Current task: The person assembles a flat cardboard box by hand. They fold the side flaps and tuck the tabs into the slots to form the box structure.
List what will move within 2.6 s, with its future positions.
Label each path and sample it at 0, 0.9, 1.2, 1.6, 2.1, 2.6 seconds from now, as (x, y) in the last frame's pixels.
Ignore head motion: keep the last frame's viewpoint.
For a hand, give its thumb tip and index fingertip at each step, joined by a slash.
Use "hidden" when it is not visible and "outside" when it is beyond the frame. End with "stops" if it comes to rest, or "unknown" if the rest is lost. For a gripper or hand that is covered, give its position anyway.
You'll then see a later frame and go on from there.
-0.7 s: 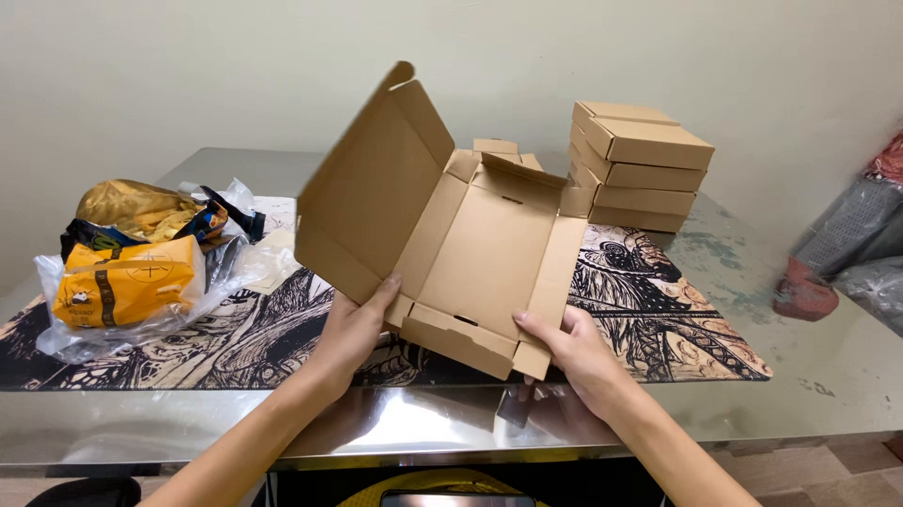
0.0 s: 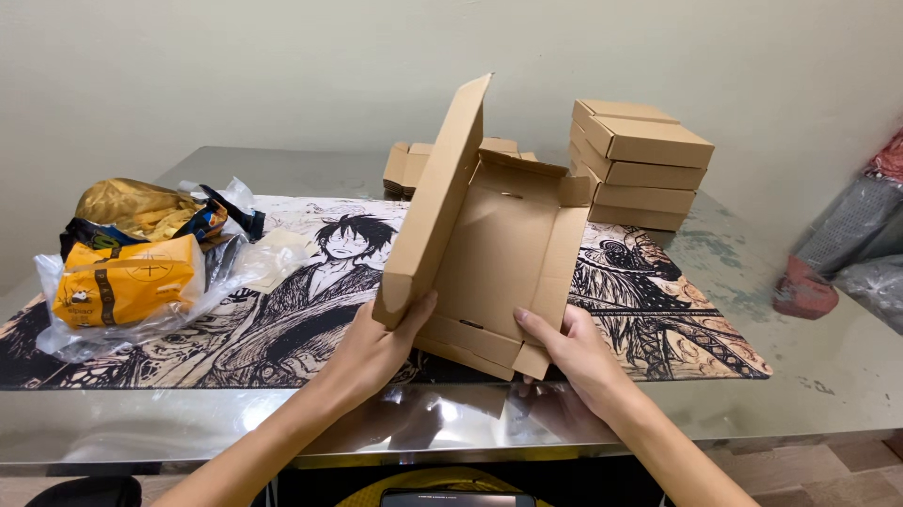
left hand: (422, 302)/(430, 287) (441, 307)/(435, 277) (451, 319)/(444, 287) (448, 310)/(445, 296) (445, 308)/(448, 292) (452, 312)/(457, 292)
right hand: (513, 309)/(516, 322) (531, 298)/(525, 295) (541, 281)/(575, 234) (532, 279)/(562, 228) (540, 288)/(554, 238) (548, 294)/(546, 245)

